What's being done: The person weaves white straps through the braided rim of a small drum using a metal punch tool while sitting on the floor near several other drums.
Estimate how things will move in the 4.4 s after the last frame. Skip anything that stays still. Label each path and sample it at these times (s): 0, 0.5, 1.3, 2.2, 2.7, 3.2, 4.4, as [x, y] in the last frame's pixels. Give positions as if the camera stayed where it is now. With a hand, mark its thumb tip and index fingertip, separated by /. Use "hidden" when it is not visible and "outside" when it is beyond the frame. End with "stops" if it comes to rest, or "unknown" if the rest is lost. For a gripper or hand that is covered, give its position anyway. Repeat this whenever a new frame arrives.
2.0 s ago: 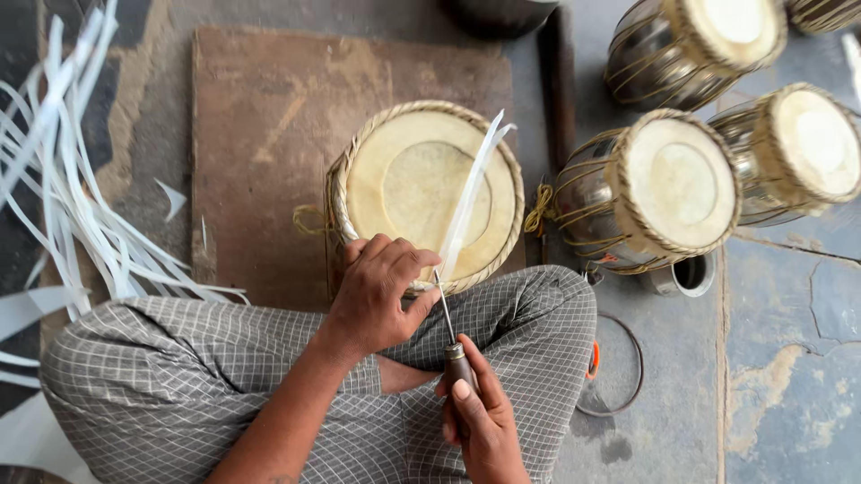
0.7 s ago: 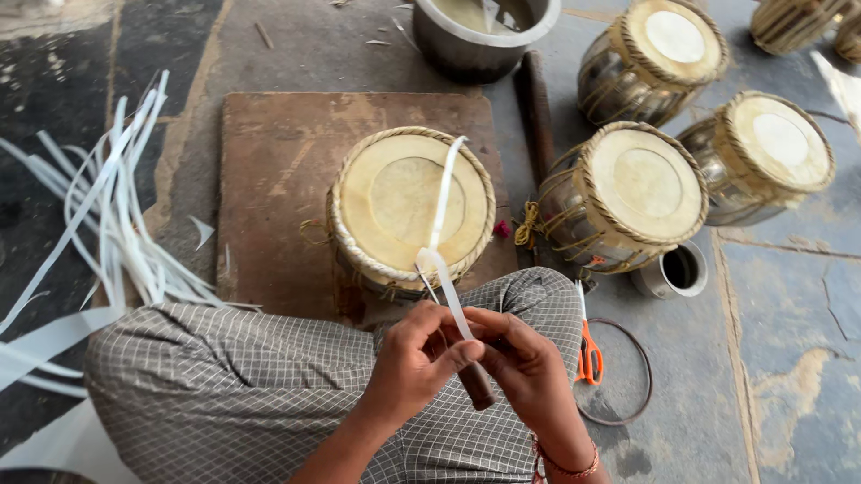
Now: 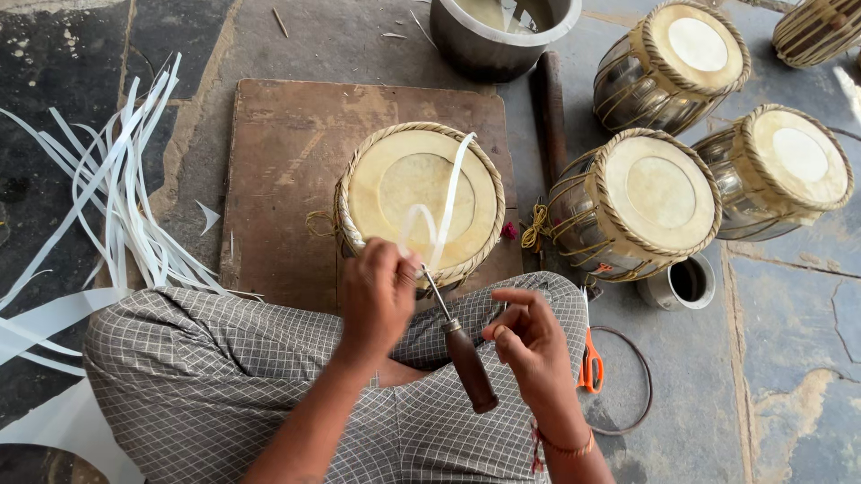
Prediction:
metal punch tool with wooden handle: [459, 344] [443, 343] [443, 344] [450, 350] [450, 350] [441, 346] [462, 456]
white plastic strap: [420, 215] [434, 225] [439, 226] [420, 218] [419, 212] [427, 217] [442, 232]
left hand: [427, 259]/[413, 266] [408, 258]/[395, 261] [416, 266]/[403, 275] [426, 275]/[411, 280] [415, 267]/[405, 268] [403, 265]/[393, 270] [405, 278]/[405, 269]
right hand: [488, 326]/[494, 288] [428, 362]/[441, 315] [422, 362]/[432, 317] [431, 288]/[436, 281] [463, 300]/[458, 300] [421, 358]/[422, 320] [424, 312]/[428, 294]

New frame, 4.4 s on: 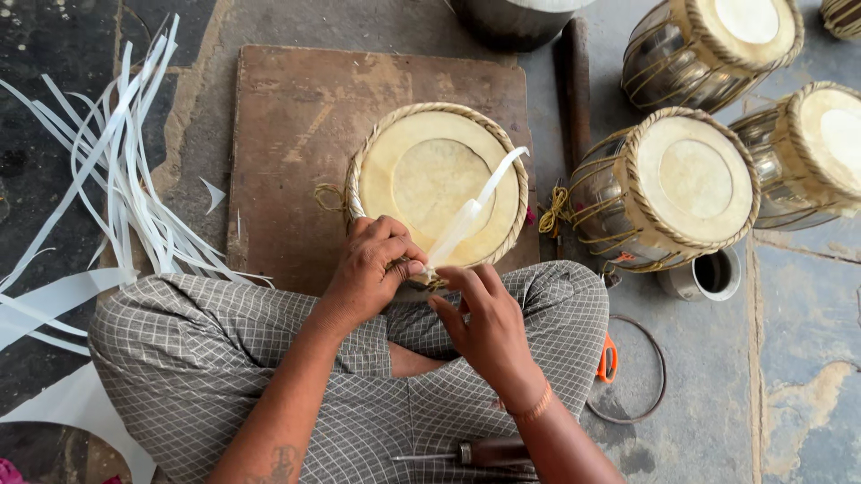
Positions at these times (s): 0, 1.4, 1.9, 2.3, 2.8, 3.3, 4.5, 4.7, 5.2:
metal punch tool with wooden handle: [482, 454] [482, 454] [520, 450] [730, 375] [515, 216] [489, 245] [526, 281] [518, 347] [536, 293]
white plastic strap: [461, 219] [474, 336] [489, 344] stops
left hand: [420, 267]/[420, 257] [435, 289]/[425, 271] [434, 290]/[438, 262] [434, 293]/[439, 276] [438, 294]/[436, 290] [438, 290]/[436, 284] [439, 303]/[439, 294] [443, 295]/[444, 285] [442, 289]/[442, 280]
right hand: [440, 304]/[444, 284] [491, 376]/[494, 389] [558, 479]/[545, 437] [827, 331]/[790, 320] [565, 202]/[590, 176] [501, 254]/[562, 242] [536, 301]/[506, 276] [528, 382]/[517, 325] [552, 314]/[527, 283]

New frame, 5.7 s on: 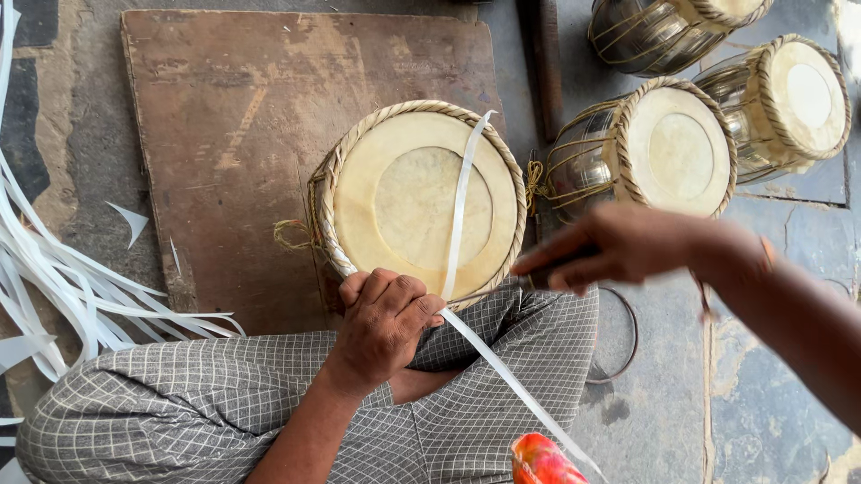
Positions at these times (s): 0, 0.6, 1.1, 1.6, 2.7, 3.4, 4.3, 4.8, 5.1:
metal punch tool with wooden handle: [541, 276] [524, 348] [553, 279] [545, 305] [544, 312] [515, 370] [545, 293] [469, 373] [473, 362]
left hand: [446, 317]/[443, 306] [444, 305]/[441, 292] [446, 307]/[444, 299] [445, 309]/[442, 299] [450, 284]/[441, 280] [446, 283]/[434, 279] [441, 286]/[430, 282] [438, 285]/[427, 283] [436, 296]/[438, 289]
right hand: [548, 290]/[508, 273] [523, 366]/[512, 321] [541, 292]/[502, 273] [559, 332]/[522, 292] [545, 333]/[514, 289] [505, 393]/[502, 330] [544, 319]/[502, 279] [446, 387]/[466, 335] [483, 360]/[446, 330]

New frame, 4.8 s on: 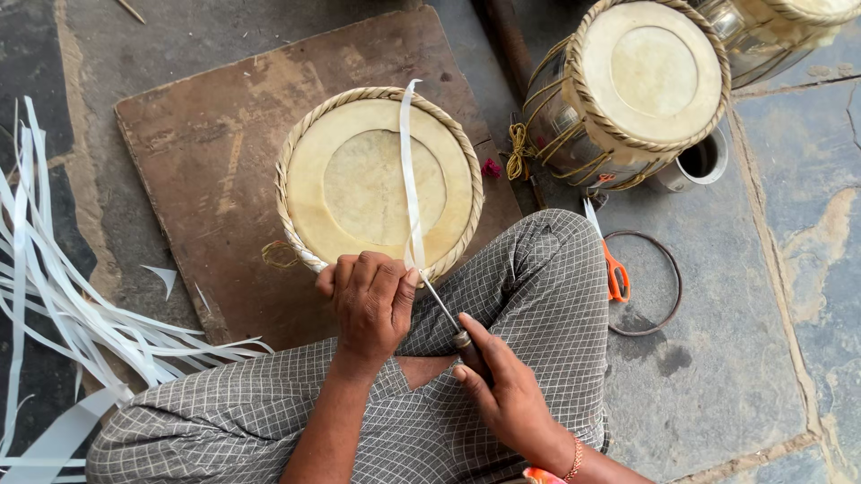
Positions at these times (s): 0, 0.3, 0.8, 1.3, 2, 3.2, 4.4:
metal punch tool with wooden handle: [468, 350] [467, 338] [458, 326] [458, 326] [458, 326] [458, 326] [449, 324]
white plastic strap: [409, 177] [409, 177] [409, 177] [516, 277] [524, 245] [395, 199] [394, 201]
left hand: [418, 270]/[409, 271] [422, 281]/[420, 274] [407, 231]/[393, 228] [440, 223]/[434, 220] [471, 269]/[443, 246] [381, 238]/[361, 248] [420, 240]/[406, 252]
right hand: [455, 369]/[464, 314] [480, 335]/[444, 313] [502, 277]/[480, 267] [515, 229]/[473, 260] [530, 252]/[515, 252] [491, 301]/[491, 268] [444, 337]/[443, 304]

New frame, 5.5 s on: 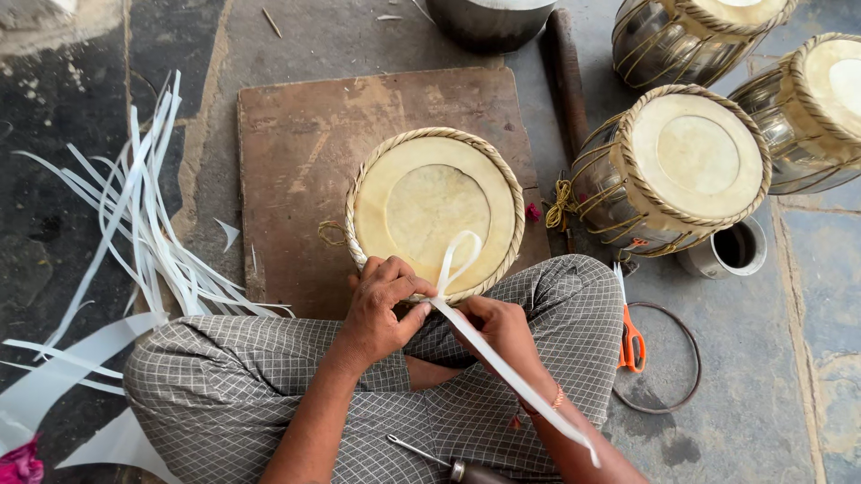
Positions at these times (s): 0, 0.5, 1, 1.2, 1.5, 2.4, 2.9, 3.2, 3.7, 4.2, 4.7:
small drum with braided rim: [435, 215] [436, 227] [438, 229] [437, 228] [438, 231] [441, 205] [452, 200] [455, 192] [440, 180] [441, 177] [437, 171]
metal punch tool with wooden handle: [468, 472] [468, 472] [468, 472] [468, 472] [468, 472] [465, 467] [542, 332] [532, 308] [511, 275] [515, 257] [484, 266]
white plastic strap: [464, 242] [463, 265] [460, 408] [456, 401] [479, 365] [548, 113] stops
left hand: [429, 309]/[433, 295] [429, 327]/[429, 313] [429, 332]/[429, 310] [424, 331]/[424, 310] [428, 334]/[424, 321] [464, 278]/[449, 254] [490, 224]/[472, 221] [491, 222]/[480, 211] [468, 195]/[458, 190] [490, 235]/[458, 200] [478, 200]/[457, 180]
right hand: [456, 320]/[461, 326] [451, 327]/[438, 344] [580, 356]/[568, 377] [444, 351]/[431, 355] [465, 347]/[457, 367] [483, 463]/[474, 450] [547, 350]/[549, 310] [534, 329]/[542, 288] [522, 308]/[531, 267] [535, 294]/[535, 253] [519, 276]/[489, 257]

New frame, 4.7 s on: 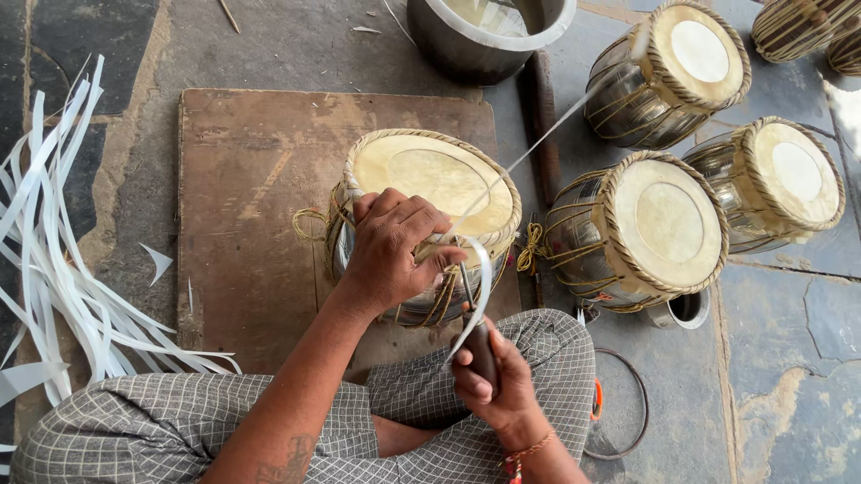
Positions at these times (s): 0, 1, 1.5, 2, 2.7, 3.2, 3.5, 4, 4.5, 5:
small drum with braided rim: [425, 222] [425, 270] [421, 273] [423, 272] [423, 272] [423, 272] [423, 272] [423, 269] [434, 228] [427, 232]
metal punch tool with wooden handle: [476, 336] [435, 426] [435, 426] [435, 426] [435, 426] [435, 426] [435, 426] [435, 426] [452, 346] hidden
white plastic strap: [483, 289] [517, 409] [482, 386] [433, 302] [422, 303] [418, 306] [420, 307] [429, 296] [451, 199] [452, 220]
left hand: [467, 256]/[444, 230] [444, 346]/[444, 342] [440, 334]/[434, 327] [466, 375]/[449, 350] [446, 342]/[434, 332] [445, 346]/[432, 338] [448, 346]/[436, 336] [457, 329]/[447, 320] [472, 255]/[461, 232] [455, 255]/[458, 239]
right hand: [499, 332]/[466, 306] [547, 384]/[542, 368] [524, 430]/[504, 420] [465, 360]/[459, 351] [477, 351]/[487, 327] [469, 351]/[474, 330] [464, 351]/[470, 330] [466, 358]/[477, 345] [436, 309]/[431, 288] [473, 463]/[465, 434]

